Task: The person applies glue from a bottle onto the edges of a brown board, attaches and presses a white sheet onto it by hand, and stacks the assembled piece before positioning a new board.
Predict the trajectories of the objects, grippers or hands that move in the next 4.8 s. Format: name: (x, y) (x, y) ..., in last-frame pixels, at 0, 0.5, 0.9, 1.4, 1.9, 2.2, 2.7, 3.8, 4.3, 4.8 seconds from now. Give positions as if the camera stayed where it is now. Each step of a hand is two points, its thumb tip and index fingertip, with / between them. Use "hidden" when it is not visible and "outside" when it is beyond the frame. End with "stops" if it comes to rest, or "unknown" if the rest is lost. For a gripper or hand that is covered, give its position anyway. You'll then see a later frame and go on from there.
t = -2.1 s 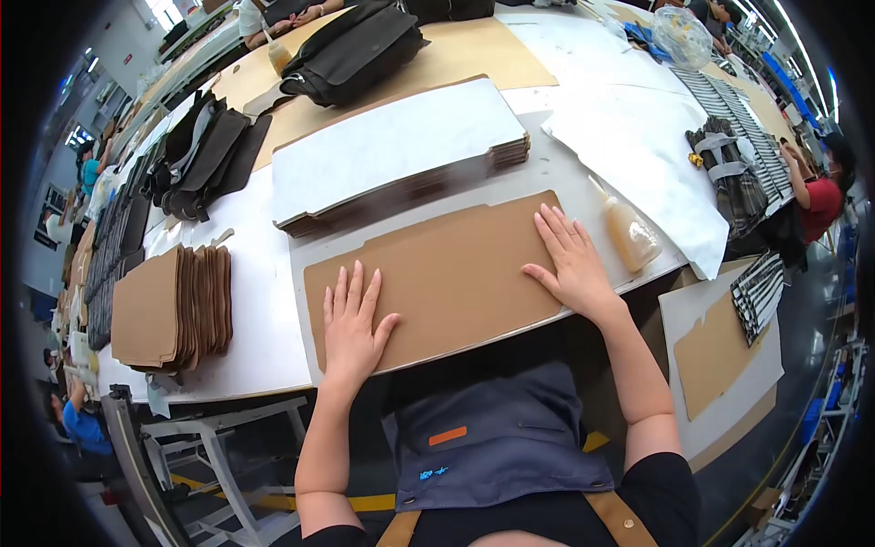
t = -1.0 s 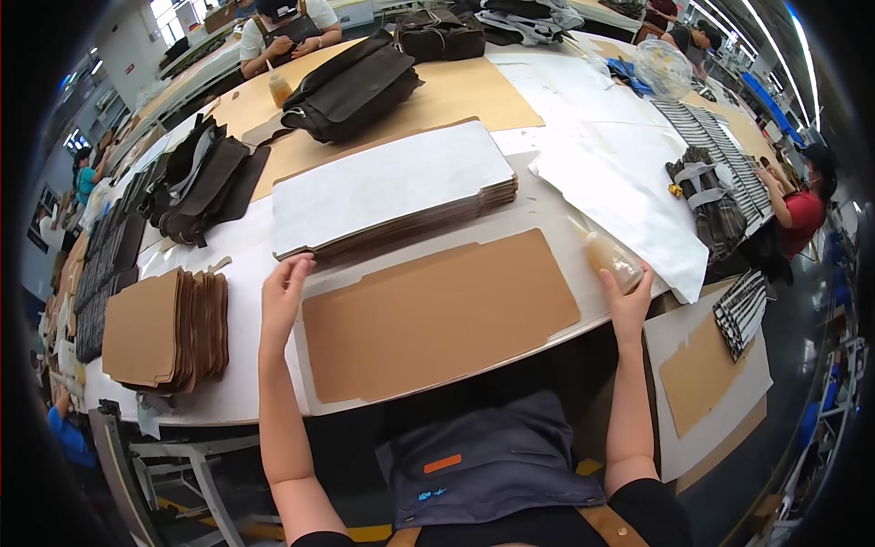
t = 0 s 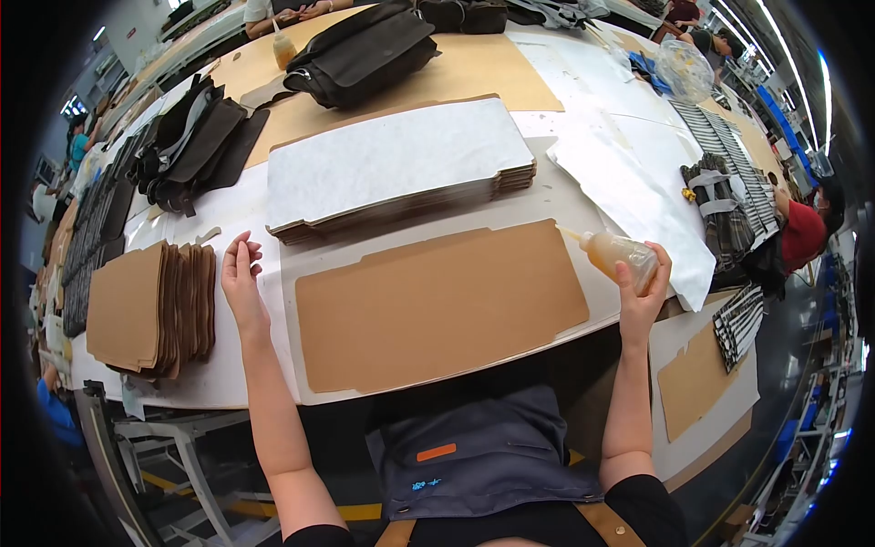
glue squeeze bottle: (619, 257) (616, 257) (615, 256) (580, 266) (521, 276) (479, 284) (409, 295) (331, 268) (332, 293) (346, 357)
left hand: (242, 245)/(248, 233) (244, 245)/(251, 233) (244, 244)/(252, 233) (244, 245)/(252, 233) (241, 245)/(250, 234) (239, 245)/(249, 235) (234, 247)/(244, 236) stops
right hand: (620, 263)/(645, 244) (617, 262)/(642, 244) (616, 261)/(641, 243) (576, 273)/(609, 248) (512, 289)/(547, 255) (466, 300)/(500, 261) (398, 316)/(418, 271) (327, 289)/(330, 237) (328, 312)/(324, 263) (350, 375)/(338, 311)

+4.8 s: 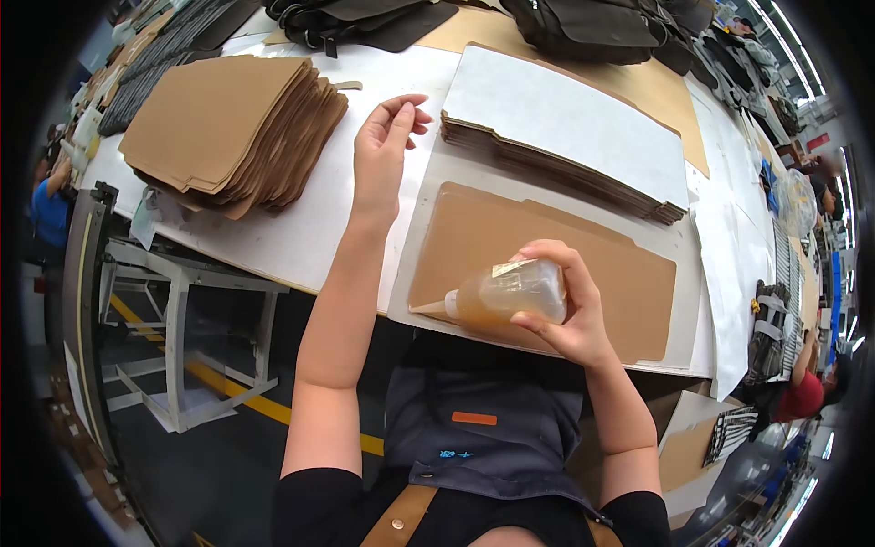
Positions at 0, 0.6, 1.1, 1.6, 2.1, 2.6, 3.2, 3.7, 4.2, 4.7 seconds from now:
glue squeeze bottle: (507, 297) (731, 280) (737, 276) (735, 292) (730, 328) (714, 385) (690, 411) (673, 421) (644, 425) (599, 420)
left hand: (410, 107)/(425, 101) (407, 110)/(420, 105) (401, 115)/(410, 107) (398, 115)/(407, 107) (400, 113)/(408, 106) (401, 114)/(409, 106) (401, 114)/(410, 107) (404, 113)/(413, 105) (407, 114)/(415, 107) (410, 116)/(420, 110)
right hand: (514, 320)/(537, 248) (752, 291)/(736, 267) (748, 282)/(754, 264) (744, 296)/(749, 274) (741, 332)/(744, 304) (728, 398)/(728, 378) (690, 423)/(709, 418) (670, 438)/(696, 426) (621, 449)/(672, 431) (564, 447)/(636, 427)

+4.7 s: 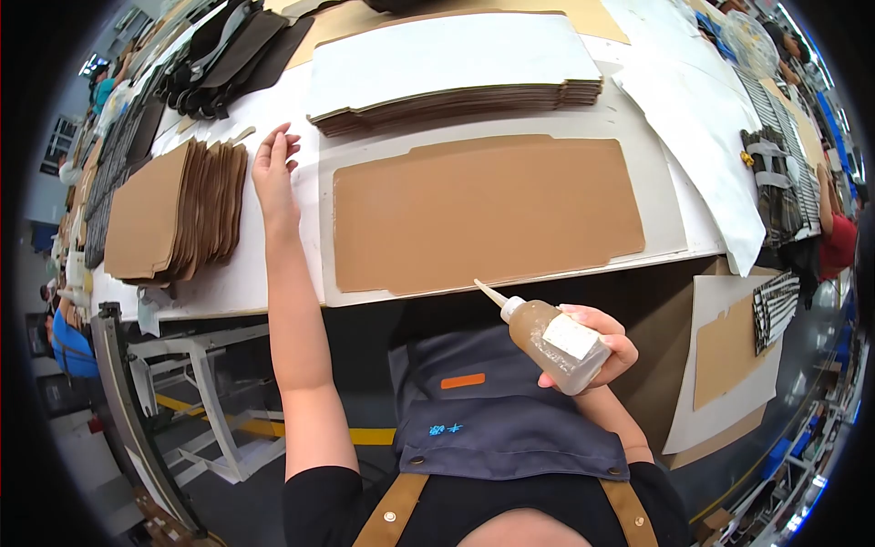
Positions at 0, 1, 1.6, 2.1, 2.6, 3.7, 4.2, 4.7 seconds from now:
glue squeeze bottle: (556, 343) (455, 332) (418, 279) (697, 218) (685, 218) stops
white lining sheet: (703, 150) (703, 150) (703, 150) (703, 150) (703, 150) (711, 163) (698, 158) (712, 168)
left hand: (279, 136)/(288, 126) (277, 133)/(289, 123) (271, 134)/(282, 123) (274, 136)/(284, 125) (280, 138)/(287, 127) (708, 138)/(723, 135) (661, 79)/(660, 82) (648, 77)/(648, 80)
right hand: (527, 384)/(607, 340) (440, 377)/(497, 322) (426, 321)/(482, 222) (728, 233)/(718, 214) (733, 224)/(752, 220) (728, 166)/(729, 162) (740, 204)/(747, 199) (763, 260)/(765, 255)

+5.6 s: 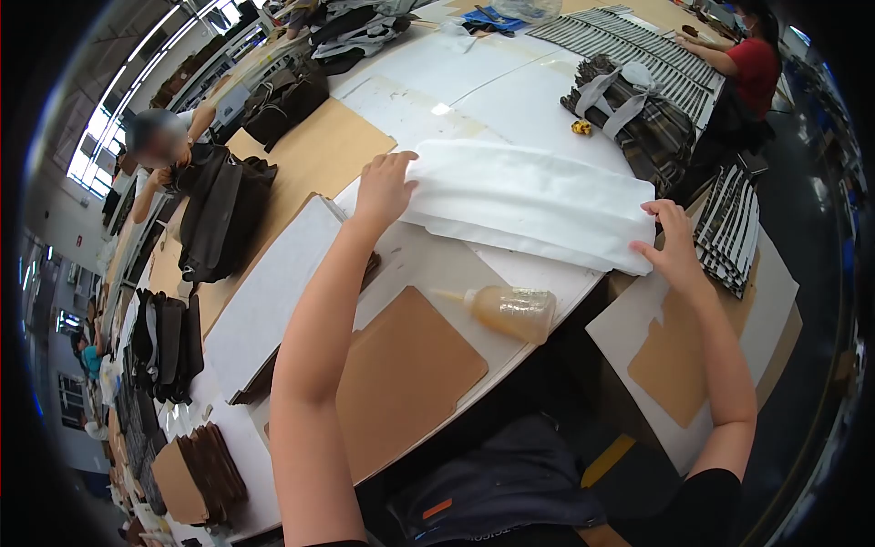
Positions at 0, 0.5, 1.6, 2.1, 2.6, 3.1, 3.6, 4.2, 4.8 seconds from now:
white lining sheet: (526, 205) (525, 219) (356, 410) (353, 436) stops
left hand: (410, 181)/(415, 159) (413, 192)/(417, 181) (228, 437)/(231, 426) (266, 477)/(271, 478) (285, 478)/(287, 485) (290, 476)/(291, 482) stops
right hand: (643, 237)/(650, 220) (634, 259)/(644, 251) (488, 353)/(483, 329) (441, 352)/(442, 344) (443, 354)/(445, 346) (446, 349)/(448, 341) (447, 348)/(450, 341) (458, 338)/(461, 335) (451, 344)/(458, 343)

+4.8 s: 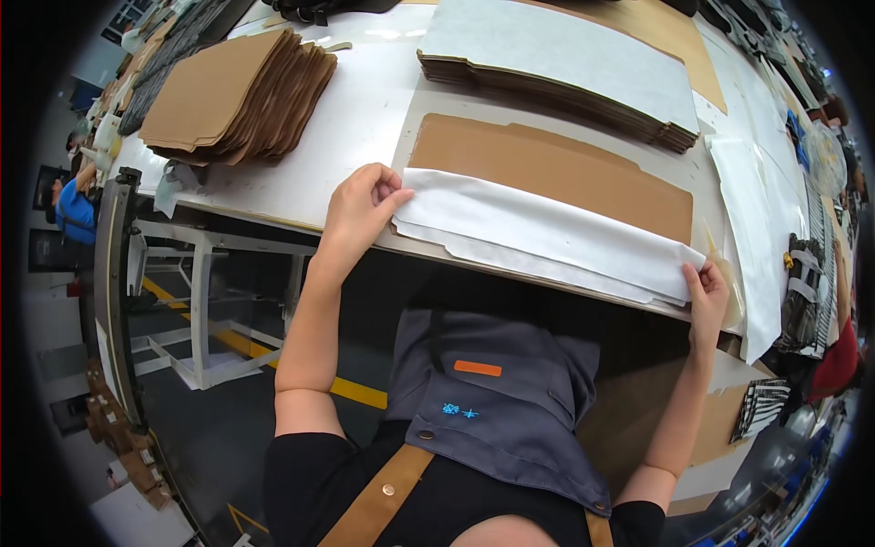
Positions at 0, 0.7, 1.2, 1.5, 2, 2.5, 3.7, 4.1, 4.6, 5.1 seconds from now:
white lining sheet: (544, 237) (546, 238) (551, 239) (557, 241) (574, 244) (591, 247) (599, 250) (595, 242) (580, 242) (572, 244)
left hand: (407, 194)/(392, 191) (401, 192)/(394, 180) (447, 302)/(459, 242) (448, 305)/(459, 254) (535, 340)/(569, 274) (601, 350)/(639, 293) (628, 341)/(661, 295) (623, 331)/(650, 272) (550, 323)/(577, 263) (448, 271)/(427, 211)
right hand: (687, 265)/(688, 269) (686, 264)/(687, 268) (687, 265)/(686, 265) (686, 264)/(685, 266) (683, 272)/(686, 271) (684, 273)/(693, 279) (680, 330)/(687, 302) (656, 314)/(691, 280) (555, 334)/(589, 276) (639, 309)/(657, 287)

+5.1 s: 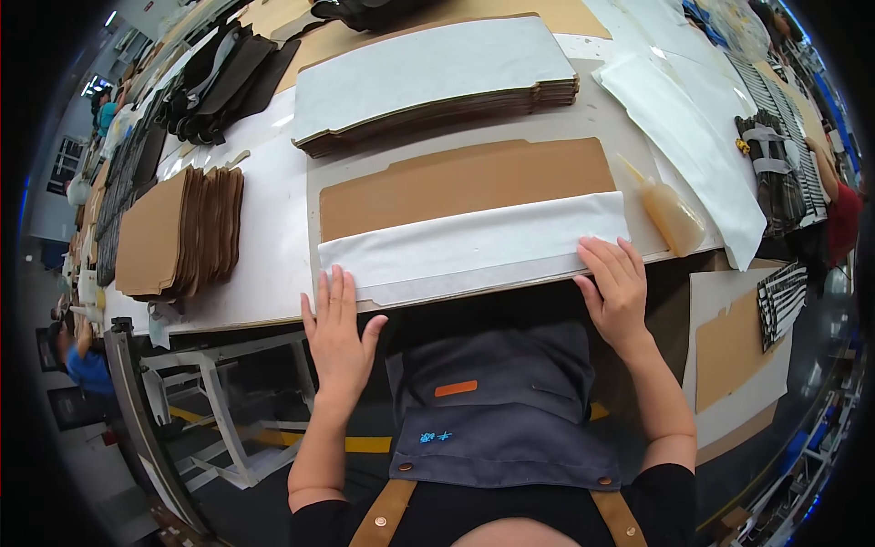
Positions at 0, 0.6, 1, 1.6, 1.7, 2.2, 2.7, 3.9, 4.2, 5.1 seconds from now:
white lining sheet: (477, 249) (468, 249) (460, 234) (457, 238) (457, 239) (464, 233) (475, 225) (471, 219) stops
left hand: (382, 318)/(344, 276) (361, 255)/(355, 240) (359, 190)/(348, 188) (362, 188)/(352, 187) (362, 189)/(351, 183) (459, 241)/(464, 188) (461, 240)/(466, 193) (461, 237)/(466, 191) (463, 232)/(461, 180) (387, 232)/(375, 178)
right hand: (574, 280)/(584, 250) (544, 203)/(542, 193) (525, 161)/(532, 159) (519, 160)/(529, 158) (518, 159)/(529, 159) (526, 160)/(529, 150) (520, 220)/(531, 154) (558, 218)/(584, 155) (500, 224)/(504, 157) unknown

